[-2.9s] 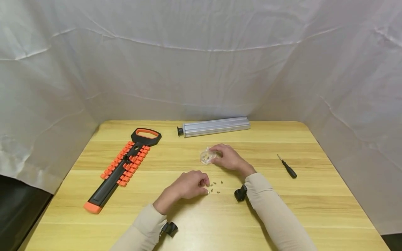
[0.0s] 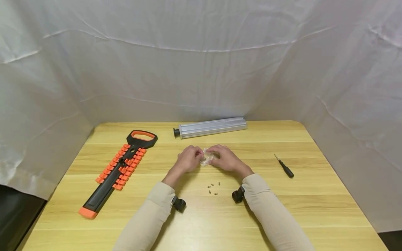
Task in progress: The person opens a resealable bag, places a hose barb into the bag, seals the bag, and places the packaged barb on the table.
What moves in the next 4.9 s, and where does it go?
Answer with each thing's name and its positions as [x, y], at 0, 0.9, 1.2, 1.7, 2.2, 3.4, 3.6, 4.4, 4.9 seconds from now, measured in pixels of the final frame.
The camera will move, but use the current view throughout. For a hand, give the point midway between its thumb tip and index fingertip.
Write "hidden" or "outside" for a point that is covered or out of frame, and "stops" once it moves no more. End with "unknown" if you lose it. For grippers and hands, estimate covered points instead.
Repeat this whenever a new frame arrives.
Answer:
left hand: [205, 156] [207, 175] [209, 181] [211, 187] [209, 187] [203, 162] [203, 158] [204, 158] [209, 173]

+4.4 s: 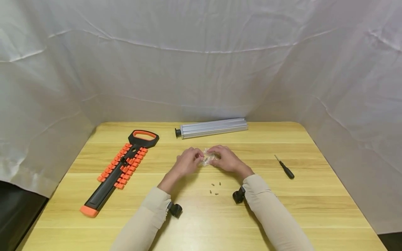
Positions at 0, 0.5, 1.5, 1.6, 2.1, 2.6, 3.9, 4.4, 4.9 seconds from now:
left hand: [205, 158] [210, 172] [212, 193] [211, 193] [212, 194] [209, 180] [205, 158] [207, 166] [209, 174]

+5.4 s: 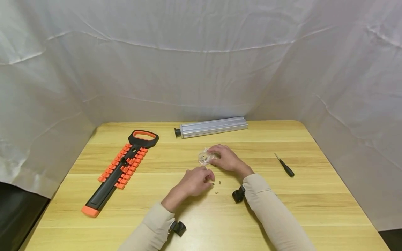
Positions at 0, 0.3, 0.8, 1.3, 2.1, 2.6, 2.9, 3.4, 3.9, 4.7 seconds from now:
left hand: [214, 183] [215, 186] [214, 185] [209, 172] [203, 156] [203, 159] [206, 167] [212, 178] [218, 191] [216, 189]

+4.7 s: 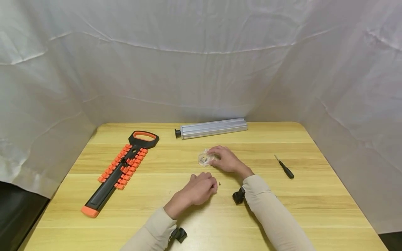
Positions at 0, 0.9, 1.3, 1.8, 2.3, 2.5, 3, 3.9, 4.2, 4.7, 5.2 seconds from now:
left hand: [216, 190] [205, 161] [205, 158] [206, 160] [209, 168] [212, 172] [220, 183] [218, 184] [212, 174] [206, 160] [207, 157]

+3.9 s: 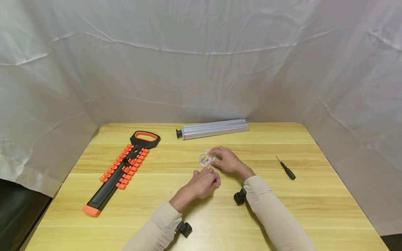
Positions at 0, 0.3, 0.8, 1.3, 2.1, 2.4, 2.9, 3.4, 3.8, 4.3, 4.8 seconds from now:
clear resealable plastic bag: [207, 158] [207, 157] [210, 159] [209, 159] [209, 159] [212, 159] [213, 159] [214, 162] [213, 164] stops
left hand: [219, 185] [213, 174] [207, 160] [208, 158] [208, 164] [208, 165] [207, 166] [205, 163] [204, 160] [204, 155] [205, 144]
right hand: [211, 158] [211, 158] [211, 158] [211, 158] [212, 155] [217, 152] [223, 153] [224, 158] [226, 163] [224, 176] [223, 176]

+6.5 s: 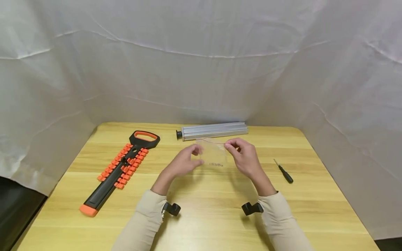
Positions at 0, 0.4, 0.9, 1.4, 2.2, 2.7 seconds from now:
left hand: [205, 154] [205, 162] [204, 142] [205, 144] [211, 148] unknown

